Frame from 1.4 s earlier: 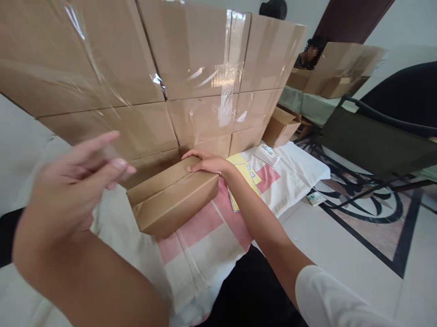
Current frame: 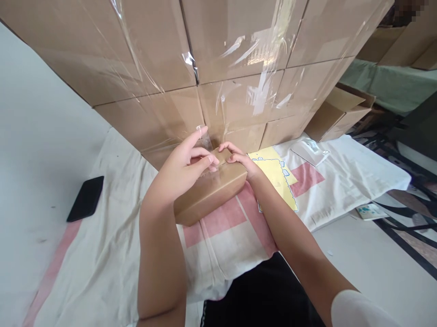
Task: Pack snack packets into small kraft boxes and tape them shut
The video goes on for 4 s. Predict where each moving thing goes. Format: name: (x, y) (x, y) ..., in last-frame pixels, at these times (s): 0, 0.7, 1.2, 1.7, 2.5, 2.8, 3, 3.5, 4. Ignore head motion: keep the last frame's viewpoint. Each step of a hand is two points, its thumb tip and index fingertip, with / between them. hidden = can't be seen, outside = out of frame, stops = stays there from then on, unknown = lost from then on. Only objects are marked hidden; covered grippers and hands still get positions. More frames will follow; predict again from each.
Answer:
left hand: (213, 157)/(206, 127) (217, 170)/(206, 129) (221, 169)/(214, 125) (220, 168)/(214, 125) (217, 164)/(197, 111) (216, 163)/(202, 110) (217, 165)/(203, 111) (213, 165)/(194, 115) (216, 166)/(205, 117)

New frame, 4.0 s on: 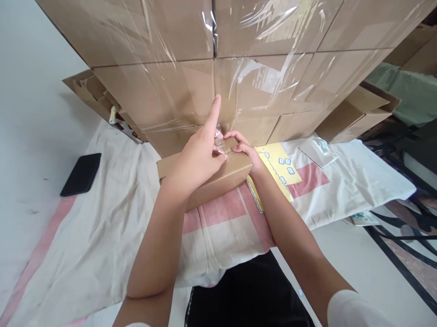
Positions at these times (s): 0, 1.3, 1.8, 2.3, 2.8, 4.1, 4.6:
strip of clear tape: (220, 143) (218, 143) (219, 145) (219, 143) (219, 144) hidden (209, 137)
left hand: (224, 154)/(219, 97) (222, 150)/(215, 95) (224, 150)/(218, 99) (223, 149)/(218, 100) (221, 152)/(218, 102) (222, 159)/(228, 111) (219, 148)/(216, 103)

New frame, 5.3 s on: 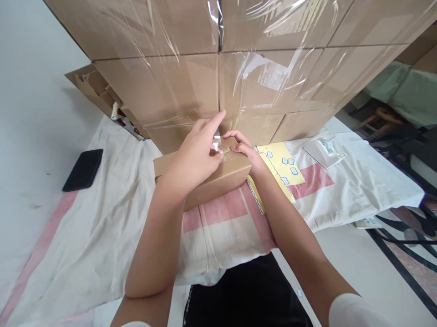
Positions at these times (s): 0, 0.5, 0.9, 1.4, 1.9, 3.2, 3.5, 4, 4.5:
strip of clear tape: (217, 142) (219, 142) (217, 144) (217, 146) (217, 144) (222, 150) (221, 150) (218, 150) (216, 149)
left hand: (221, 152)/(231, 111) (223, 151)/(229, 110) (220, 150)/(224, 111) (219, 152)/(226, 116) (220, 151)/(226, 116) (217, 155)/(235, 125) (215, 156)/(237, 128) (215, 157)/(237, 129) (219, 157)/(228, 123)

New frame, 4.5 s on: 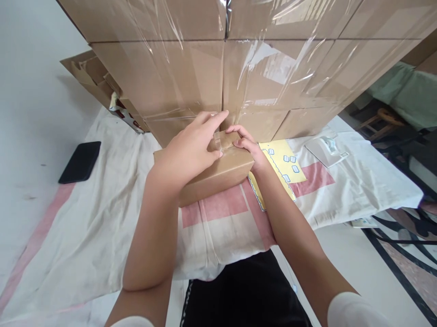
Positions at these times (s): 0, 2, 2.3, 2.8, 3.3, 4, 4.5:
small kraft cardboard box: (208, 173) (218, 211) (220, 209) (220, 213) (214, 208) (231, 210) (196, 259)
strip of clear tape: (218, 144) (225, 177) (227, 177) (222, 176) (223, 171) (223, 183) (213, 228)
right hand: (234, 144)/(228, 133) (240, 161)/(222, 152) (238, 161)/(222, 152) (237, 162)/(220, 154) (237, 156)/(221, 149) (233, 163)/(217, 155) (251, 269)/(236, 190)

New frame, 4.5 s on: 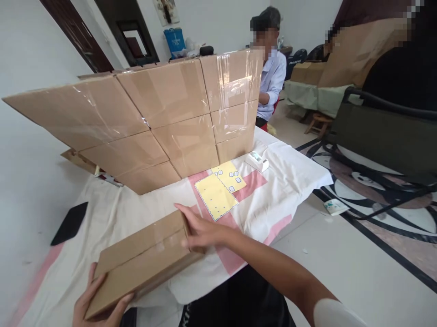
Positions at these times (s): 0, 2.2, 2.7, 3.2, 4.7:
small kraft cardboard box: (81, 161) (81, 161) (62, 177) (33, 203) (158, 251)
white snack packet with brown squares: (106, 176) (106, 176) (101, 172) (75, 205) (79, 212)
left hand: (133, 286)/(105, 273) (88, 197)/(83, 193) unknown
right hand: (176, 254)/(173, 207) (104, 209)/(106, 188) (105, 193)/(100, 185) (77, 226)/(74, 230) (15, 206)/(79, 185)

